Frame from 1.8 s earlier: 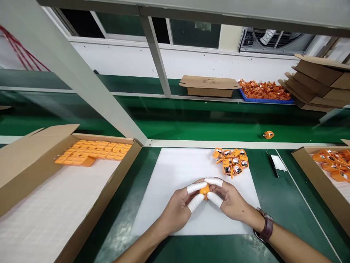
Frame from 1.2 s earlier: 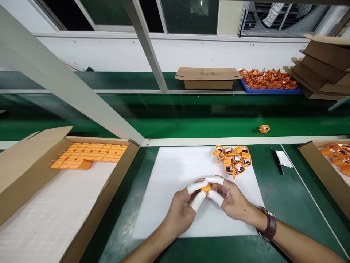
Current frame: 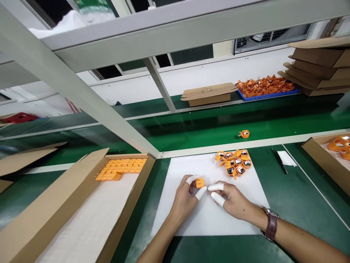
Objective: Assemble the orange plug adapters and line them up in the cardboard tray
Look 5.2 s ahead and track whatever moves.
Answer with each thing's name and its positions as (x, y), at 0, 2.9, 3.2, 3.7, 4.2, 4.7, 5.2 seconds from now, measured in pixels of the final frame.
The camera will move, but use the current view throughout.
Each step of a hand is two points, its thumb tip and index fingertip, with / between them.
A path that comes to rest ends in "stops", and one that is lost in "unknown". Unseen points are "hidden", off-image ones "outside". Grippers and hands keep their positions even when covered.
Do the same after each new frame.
orange plug adapter: (200, 183) (122, 176) stops
orange plug adapter: (244, 134) (208, 140) (211, 145) (227, 201) (207, 194) (200, 191) (200, 191)
left hand: (203, 187)/(200, 176) (205, 144)/(201, 137) (206, 149)/(202, 140) (213, 197)/(214, 174) (211, 193)/(213, 182) (208, 188)/(208, 181) (211, 194)/(212, 181)
right hand: (212, 195)/(206, 191) (214, 200)/(207, 201) (213, 199)/(209, 201) (217, 189)/(209, 185) (215, 194)/(213, 182) (217, 196)/(209, 187) (215, 196)/(210, 183)

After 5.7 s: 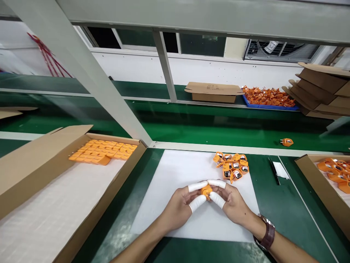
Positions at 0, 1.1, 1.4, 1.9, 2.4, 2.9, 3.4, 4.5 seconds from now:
orange plug adapter: (206, 191) (205, 191) (206, 191) (206, 190) (200, 188) (199, 184) (199, 184) (105, 161)
left hand: (208, 201)/(211, 185) (208, 197)/(211, 187) (208, 198)/(211, 187) (210, 198)/(211, 188) (202, 189)/(205, 181) (197, 184)/(201, 177) (202, 191)/(199, 181) (105, 166)/(105, 157)

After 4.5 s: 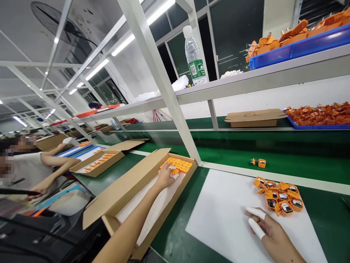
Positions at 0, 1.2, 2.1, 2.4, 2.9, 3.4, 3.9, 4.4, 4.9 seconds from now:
orange plug adapter: (261, 163) (245, 161) (253, 210) (249, 210) (245, 207) (242, 209) (243, 206) (246, 209) (248, 208)
left hand: (174, 175)/(175, 169) (244, 165)/(237, 155) (244, 210)/(241, 185) (250, 214)/(255, 209) (239, 209)/(246, 205) (243, 209)/(244, 204) (248, 214)/(251, 205) (248, 221)/(252, 211) (250, 218)/(254, 211)
right hand: (250, 218)/(246, 209) (254, 226)/(243, 221) (255, 213)/(248, 201) (248, 221)/(248, 205) (252, 213)/(252, 208) (253, 221)/(244, 208) (253, 220)/(245, 205) (248, 219)/(246, 202) (249, 221)/(246, 202)

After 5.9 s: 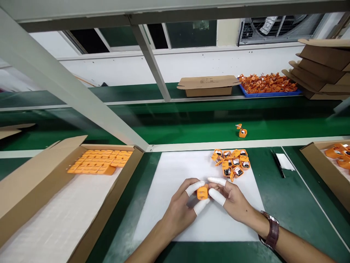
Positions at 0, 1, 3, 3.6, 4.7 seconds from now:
orange plug adapter: (202, 193) (102, 176) hidden (108, 179) (110, 174)
orange plug adapter with open cap: (242, 133) (242, 133) hidden (210, 160) (210, 160)
left hand: (204, 198)/(206, 184) (109, 177)/(111, 170) unknown
right hand: (209, 192)/(206, 180) (208, 199)/(206, 185) (208, 197)/(202, 187) (210, 202)/(203, 187) (208, 198)/(205, 187)

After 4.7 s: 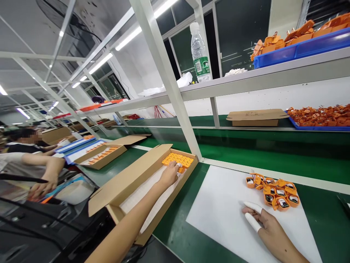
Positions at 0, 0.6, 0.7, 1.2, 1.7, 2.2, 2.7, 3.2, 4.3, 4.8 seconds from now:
orange plug adapter: (181, 169) (210, 186) (230, 203) (246, 207) (243, 208) (243, 209) (244, 206) (245, 204) (242, 201) (243, 201)
left hand: (178, 175)/(181, 170) (209, 189)/(211, 181) (225, 205)/(231, 199) (244, 214)/(247, 203) (242, 213)/(245, 208) (243, 218)/(245, 210) (244, 217)/(245, 205) (244, 212)/(246, 203) (243, 205)/(245, 199) (242, 205)/(245, 199)
right hand: (247, 216)/(244, 205) (246, 217)/(242, 204) (247, 215)/(242, 203) (247, 214)/(241, 201) (245, 216)/(241, 204) (244, 218)/(242, 207) (245, 214)/(242, 202) (247, 210)/(243, 201) (249, 207)/(243, 198) (247, 209)/(242, 200)

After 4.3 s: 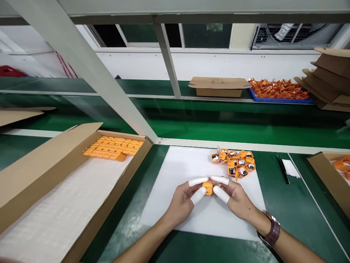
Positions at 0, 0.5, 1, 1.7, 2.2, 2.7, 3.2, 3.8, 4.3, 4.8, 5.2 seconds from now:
orange plug adapter: (208, 188) (208, 187) (209, 187) (207, 189) (205, 186) (137, 171) (114, 161) (118, 162) (118, 162) hidden hidden
orange plug adapter: hidden hidden hidden (333, 142) (333, 142) (333, 142) (333, 142) (333, 142) (333, 142) (333, 142) (288, 139)
left hand: (209, 190)/(211, 180) (207, 190)/(211, 180) (210, 194)/(214, 186) (210, 198)/(212, 182) (206, 192)/(207, 177) (155, 169)/(150, 155) (121, 165)/(125, 155) unknown
right hand: (215, 190)/(208, 180) (212, 192)/(208, 181) (209, 195)/(206, 181) (213, 192)/(206, 179) (216, 188)/(207, 180) (213, 193)/(207, 184) (213, 193)/(208, 183) (212, 196)/(208, 184) (211, 196)/(206, 185) (242, 184)/(231, 176) (281, 140)/(289, 131)

